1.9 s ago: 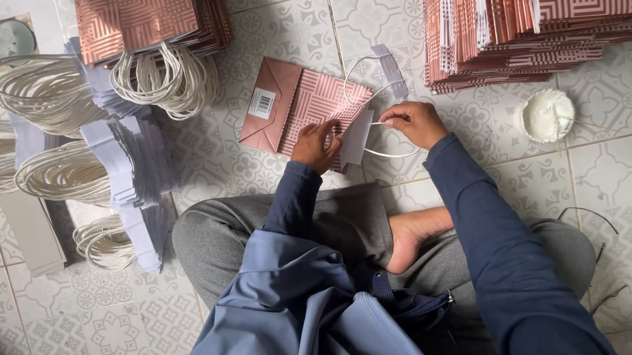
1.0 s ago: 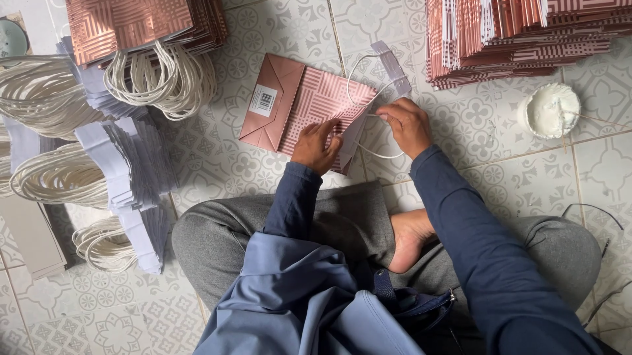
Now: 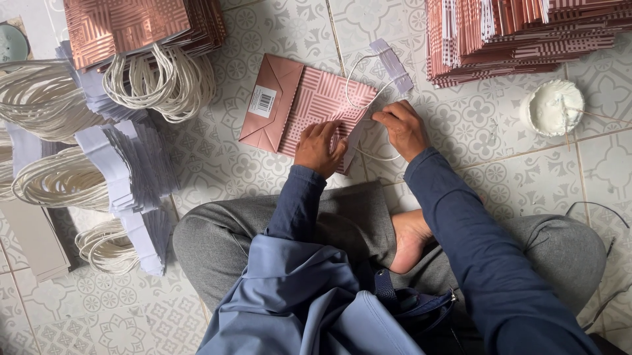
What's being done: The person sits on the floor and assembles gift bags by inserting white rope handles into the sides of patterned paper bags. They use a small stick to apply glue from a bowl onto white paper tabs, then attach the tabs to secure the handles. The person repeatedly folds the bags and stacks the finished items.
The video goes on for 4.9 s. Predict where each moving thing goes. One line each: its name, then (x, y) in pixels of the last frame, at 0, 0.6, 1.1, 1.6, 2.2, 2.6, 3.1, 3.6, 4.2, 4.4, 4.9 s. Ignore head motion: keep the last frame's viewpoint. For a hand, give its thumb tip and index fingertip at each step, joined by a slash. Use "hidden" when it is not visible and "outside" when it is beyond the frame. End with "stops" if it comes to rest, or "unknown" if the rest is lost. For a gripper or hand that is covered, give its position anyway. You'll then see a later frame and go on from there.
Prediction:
copper patterned paper bag: (306, 111) (307, 111) (306, 110) (305, 112) (306, 110) (304, 113) (305, 117) (299, 130) (285, 112) (299, 119) (303, 117)
white rope handle with paper tab: (376, 73) (376, 73) (376, 73) (376, 73) (376, 73) (387, 56) (395, 47) (388, 59) (388, 59) (388, 59) (391, 41)
left hand: (345, 141)/(340, 124) (349, 144)/(341, 123) (349, 148)/(341, 126) (348, 150)/(347, 124) (360, 126)/(356, 108) (365, 133)/(369, 104) (371, 134)/(364, 102) (342, 138)/(334, 124) (275, 152)/(261, 141) (310, 158)/(279, 132) (354, 155)/(356, 149)
right hand: (381, 115)/(374, 118) (382, 113)/(372, 116) (382, 112)/(370, 116) (383, 113)/(370, 117) (384, 114)/(374, 111) (375, 82)/(389, 68) (384, 81)/(387, 67) (358, 111)/(355, 87) (327, 169)/(312, 163) (329, 150)/(327, 134) (376, 47)/(378, 37)

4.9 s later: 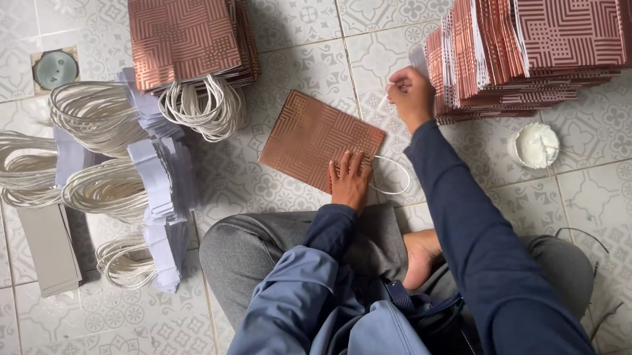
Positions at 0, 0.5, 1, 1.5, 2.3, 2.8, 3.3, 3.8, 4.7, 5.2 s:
copper patterned paper bag: (322, 144) (309, 141) (332, 143) stops
white rope handle with paper tab: (385, 175) (363, 153) (375, 157) (379, 157) (383, 160) (385, 161) (387, 162) (396, 170) (404, 168) (404, 168)
white rope handle with paper tab: (406, 83) (462, 162) (400, 169) (396, 172) (394, 176) (394, 176) (394, 177) (395, 178) (400, 178) (402, 176)
left hand: (367, 179)/(368, 174) (344, 169)/(345, 147) (358, 175)/(367, 150) (361, 175)/(370, 150) (362, 175)/(370, 152) (366, 174)/(370, 152) (365, 174)/(369, 153) (370, 182)/(371, 157) (386, 145)/(382, 123) (384, 146)/(381, 122)
right hand: (391, 87)/(393, 80) (490, 159)/(490, 143) (422, 163)/(414, 155) (411, 161)/(402, 153) (407, 162)/(399, 157) (407, 164)/(399, 160) (406, 164)/(397, 159) (407, 166)/(397, 161) (407, 165)/(398, 161) (427, 169)/(418, 164)

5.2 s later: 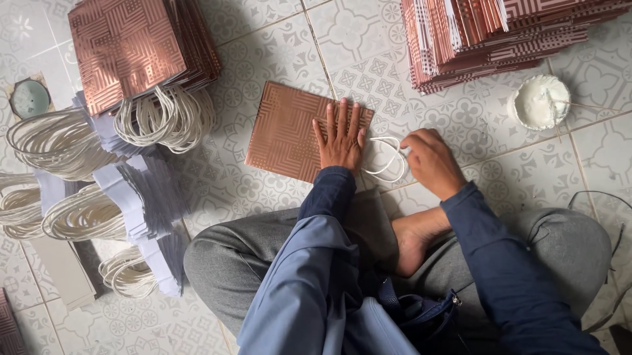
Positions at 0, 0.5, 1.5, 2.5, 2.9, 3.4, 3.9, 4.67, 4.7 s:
copper patterned paper bag: (308, 135) (309, 133) (304, 134) (278, 80) (85, 27) (128, 46) (135, 49) stops
white rope handle with paper tab: (379, 155) (379, 155) hidden (341, 176) (139, 115) (164, 121) hidden hidden hidden
white rope handle with paper tab: (384, 163) (381, 173) hidden (363, 164) (163, 111) (183, 119) hidden hidden hidden
left hand: (364, 130)/(358, 104) (364, 129)/(359, 104) (363, 129)/(357, 105) (258, 152)/(223, 124) (75, 83)/(39, 45) (104, 72)/(83, 59) (361, 5)/outside (504, 4)/outside (504, 2)/outside
right hand: (412, 150)/(401, 146) (375, 199)/(374, 198) (358, 124)/(358, 101) (360, 68)/(356, 50) (159, 39)/(162, 15) (174, 54)/(182, 21) outside outside outside

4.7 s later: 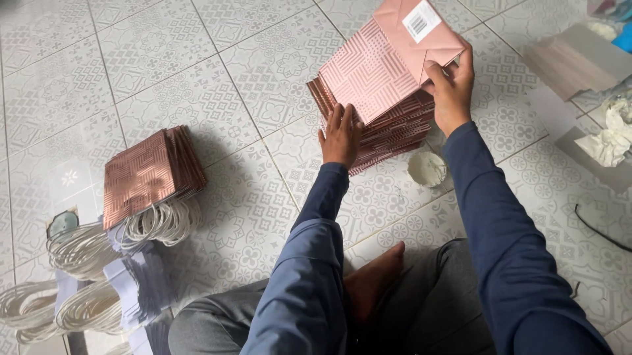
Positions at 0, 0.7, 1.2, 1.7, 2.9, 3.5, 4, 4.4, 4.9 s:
pink patterned paper bag with barcode: (390, 61) (277, 206) (253, 233) (256, 226) stops
white rope handle with paper tab: hidden hidden hidden outside outside outside outside outside (128, 349)
white rope handle with paper tab: hidden hidden hidden hidden outside outside outside outside (130, 352)
left hand: (360, 123)/(351, 106) (268, 242)/(252, 234) (213, 275)/(193, 271) outside outside outside outside outside outside
right hand: (428, 64)/(446, 40) (252, 174)/(250, 163) (202, 249)/(197, 242) outside/(150, 328) outside/(137, 339) (160, 353)/(153, 334) outside/(150, 339) (149, 354)/(141, 344) (149, 324)/(148, 309)

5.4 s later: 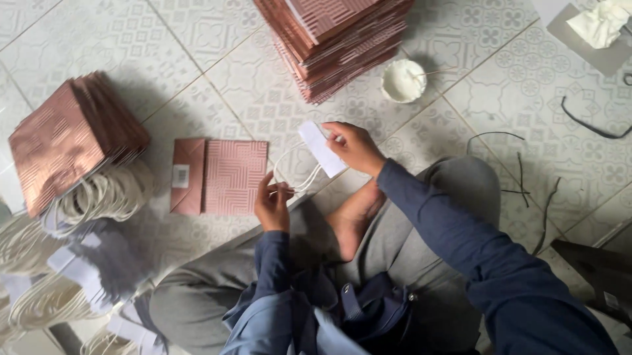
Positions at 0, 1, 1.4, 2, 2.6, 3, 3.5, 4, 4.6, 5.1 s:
white rope handle with paper tab: (306, 161) (321, 152) (321, 152) (318, 151) (315, 154) (312, 158) (318, 144) (309, 146) (314, 154) (314, 156)
white rope handle with paper tab: (308, 164) (323, 154) (323, 155) (321, 154) (317, 156) (314, 160) (320, 143) (306, 139) (308, 143) (308, 144)
small glue stick: (420, 75) (413, 71) (410, 74) (367, 97) (406, 85) (405, 81) (406, 79) (404, 77) (325, 127) (332, 144)
left hand: (281, 184)/(271, 174) (333, 169)/(317, 143) (330, 170)/(314, 141) (329, 162)/(309, 141) (325, 167)/(323, 165) (319, 167)/(318, 167) (309, 146)/(310, 145) (306, 150)/(299, 146) (329, 171)/(304, 147) (331, 170)/(306, 148)
right hand: (329, 143)/(322, 127) (423, 77)/(419, 68) (422, 78)/(417, 71) (388, 91)/(382, 89) (425, 79)/(421, 75) (423, 78)/(419, 71) (425, 75)/(421, 68) (428, 73)/(420, 68) (335, 118)/(330, 114) (337, 132)/(332, 130)

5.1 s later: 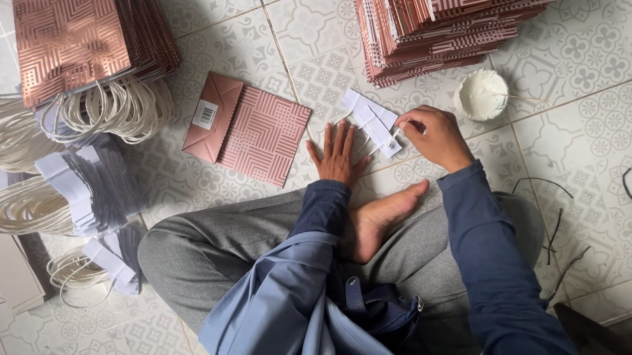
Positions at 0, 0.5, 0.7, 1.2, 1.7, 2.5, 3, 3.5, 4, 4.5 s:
white rope handle with paper tab: (361, 138) (362, 138) (360, 137) (362, 138) (378, 147) (404, 162) stops
small glue stick: (396, 134) (376, 122) (402, 140) (374, 116) (418, 107) (370, 106) (388, 106) (382, 112) (390, 117) (383, 112)
left hand: (370, 158)/(353, 126) (371, 158)/(354, 128) (371, 158)/(354, 128) (370, 159)/(354, 128) (378, 161)/(362, 132) (365, 144)/(354, 116) stops
right hand: (402, 123)/(398, 118) (385, 118)/(379, 116) (402, 131)/(396, 130) (379, 116)/(373, 119) (446, 98)/(439, 94) (379, 106)/(371, 105) (407, 101)/(401, 95) (404, 115)/(399, 109) (408, 122)/(404, 117) (404, 119)/(398, 113)

